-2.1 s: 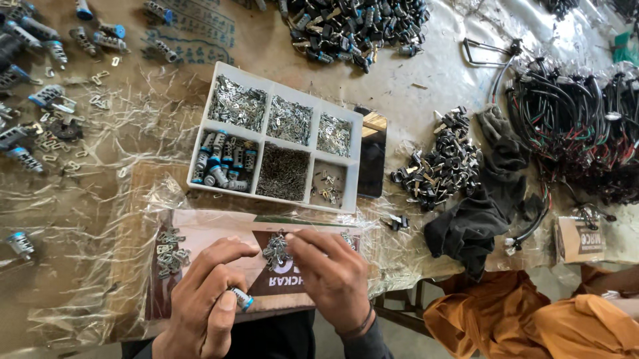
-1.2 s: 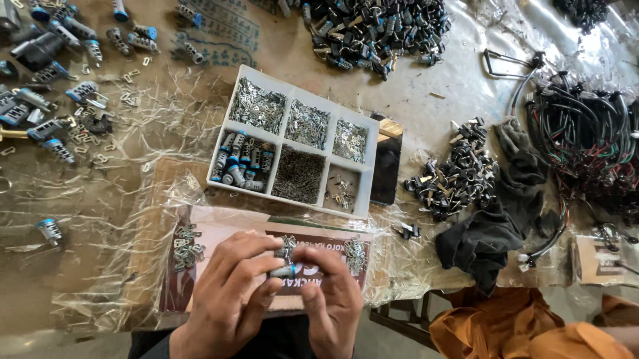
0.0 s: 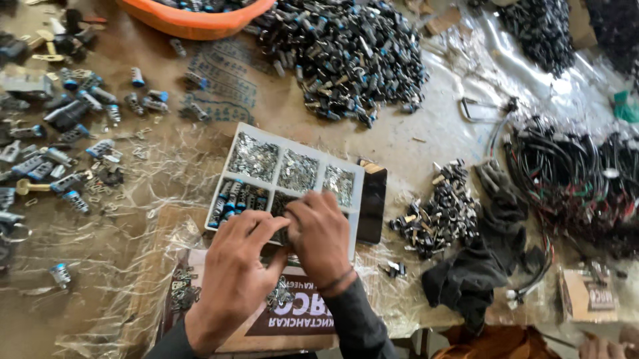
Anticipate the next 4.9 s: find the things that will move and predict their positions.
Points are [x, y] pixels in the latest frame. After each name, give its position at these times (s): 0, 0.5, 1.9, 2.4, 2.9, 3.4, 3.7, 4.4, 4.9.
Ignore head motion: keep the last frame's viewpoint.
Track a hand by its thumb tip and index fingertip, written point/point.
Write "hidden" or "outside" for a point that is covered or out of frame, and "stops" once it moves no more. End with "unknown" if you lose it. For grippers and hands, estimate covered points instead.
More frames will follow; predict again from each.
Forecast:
grey lock cylinder with blue cap: [289, 263] [287, 218] stops
left hand: [283, 251]/[282, 221] [286, 235]/[281, 204] [283, 228]/[281, 196] [283, 230]/[281, 201] [280, 231]/[280, 198] stops
right hand: [291, 214]/[289, 206] [297, 216]/[297, 217] [302, 205]/[304, 199] [296, 204]/[300, 196] [298, 206]/[299, 200] [291, 219]/[292, 212] [291, 221]/[290, 215] [292, 224]/[290, 218] [291, 226]/[290, 222]

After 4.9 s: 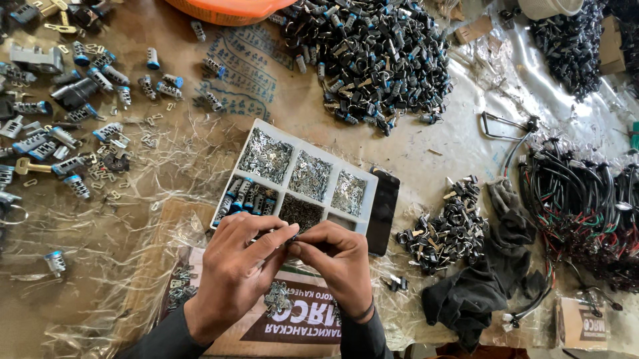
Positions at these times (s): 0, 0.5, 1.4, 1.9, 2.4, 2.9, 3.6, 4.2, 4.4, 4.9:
left hand: [283, 250]/[291, 225] [285, 250]/[290, 222] [289, 255]/[289, 226] stops
right hand: [296, 247]/[296, 242] [298, 246]/[298, 237] [311, 220]/[314, 216] [303, 243]/[300, 243] [299, 246]/[299, 241] [306, 245]/[303, 246] [300, 248]/[301, 244] [302, 252]/[301, 244] [300, 252]/[299, 242] [295, 253]/[298, 245]

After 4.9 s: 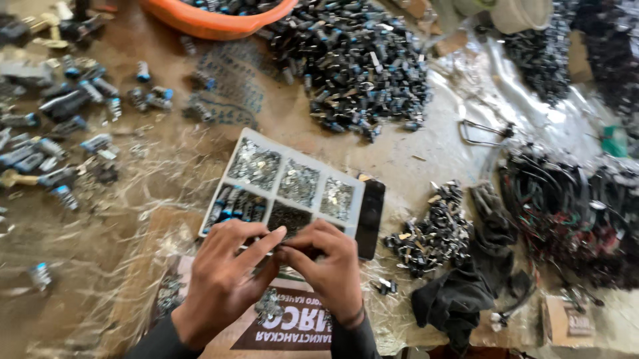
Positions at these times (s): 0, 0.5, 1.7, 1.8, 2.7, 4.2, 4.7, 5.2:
grey lock cylinder with blue cap: [279, 247] [282, 241] [279, 250] [279, 250] [279, 247] [281, 260] [298, 308] [264, 337]
left hand: [278, 259]/[280, 229] [276, 256]/[277, 225] [283, 263]/[273, 234] [282, 263]/[273, 235] [277, 260]/[277, 230] [282, 274]/[277, 245] [293, 323]/[302, 290] outside/[262, 317]
right hand: [284, 253]/[288, 246] [288, 221]/[292, 217] [290, 241]/[286, 246] [290, 242]/[286, 246] [288, 229]/[289, 221] [293, 258]/[297, 248] [302, 311]/[305, 291] outside

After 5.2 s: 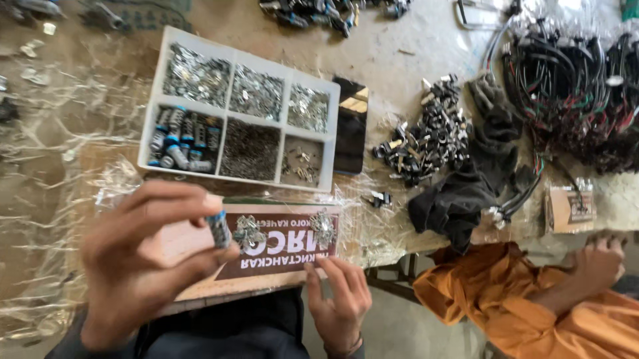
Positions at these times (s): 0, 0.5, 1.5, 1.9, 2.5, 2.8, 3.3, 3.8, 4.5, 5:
grey lock cylinder with blue cap: [220, 229] [265, 287] [289, 284] [279, 277] [244, 276] [252, 275] [250, 276] [254, 286] [263, 286] [241, 276]
left hand: [228, 254]/[210, 207] [265, 305]/[263, 268] [285, 300]/[287, 264] [273, 295]/[276, 265] [238, 299]/[237, 263] [230, 282]/[246, 259] [231, 282]/[246, 260] [246, 305]/[249, 272] [258, 304]/[258, 270] [238, 297]/[237, 261]
right hand: [311, 264]/[322, 255] [278, 290]/[331, 249] [300, 285]/[315, 283] [288, 278]/[290, 271] [258, 287]/[275, 252] [274, 271]/[273, 253] [284, 277]/[279, 275] [266, 321]/[266, 306] [268, 289]/[273, 282] [257, 275]/[270, 250]

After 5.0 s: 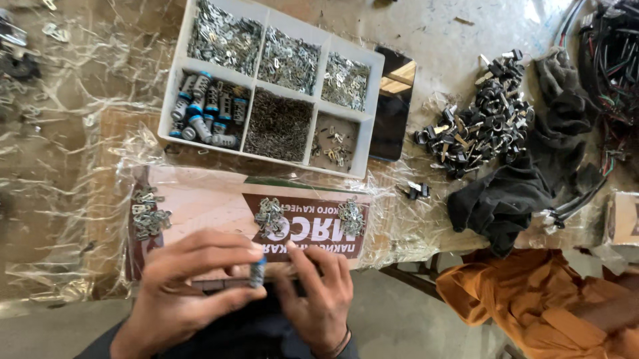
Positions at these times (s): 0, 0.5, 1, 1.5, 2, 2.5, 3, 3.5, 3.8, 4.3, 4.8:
grey lock cylinder with blue cap: [258, 271] [276, 286] [284, 291] [270, 287] [107, 283] [237, 286] [258, 280] [263, 274] [266, 280] [268, 278] [245, 280]
left hand: [254, 295]/[255, 255] [270, 306]/[274, 267] [275, 310]/[280, 271] [259, 304]/[263, 270] [121, 304]/[85, 269] [231, 307]/[229, 268] [235, 286]/[249, 261] [254, 299]/[256, 259] [260, 300]/[262, 259] [260, 297]/[264, 262] [239, 299]/[240, 262]
right hand: [277, 268]/[293, 243] [302, 290]/[306, 287] [294, 292]/[307, 292] [280, 277]/[284, 257] [161, 273]/[171, 223] [269, 280]/[281, 280] [276, 287]/[287, 283] [279, 287]/[299, 289] [273, 283]/[286, 283] [272, 283]/[281, 263] [279, 282]/[288, 266]

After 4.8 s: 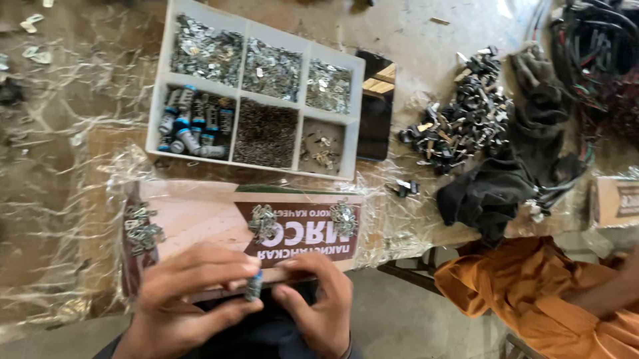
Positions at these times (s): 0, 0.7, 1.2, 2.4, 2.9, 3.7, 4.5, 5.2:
grey lock cylinder with blue cap: [254, 285] [246, 273] [257, 281] [251, 274] [253, 274] [260, 277] [246, 274] [273, 277]
left hand: [249, 304]/[248, 268] [244, 294]/[241, 257] [252, 299]/[250, 262] [249, 294]/[243, 255] [249, 287]/[246, 254] [260, 296]/[254, 257] [250, 293]/[244, 257] [274, 296]/[273, 258]
right hand: [286, 285]/[293, 269] [250, 287]/[264, 245] [267, 288]/[271, 257] [263, 278]/[270, 272] [267, 278]/[265, 268] [289, 276]/[279, 258] [314, 262]/[328, 250] [315, 277]/[337, 257]

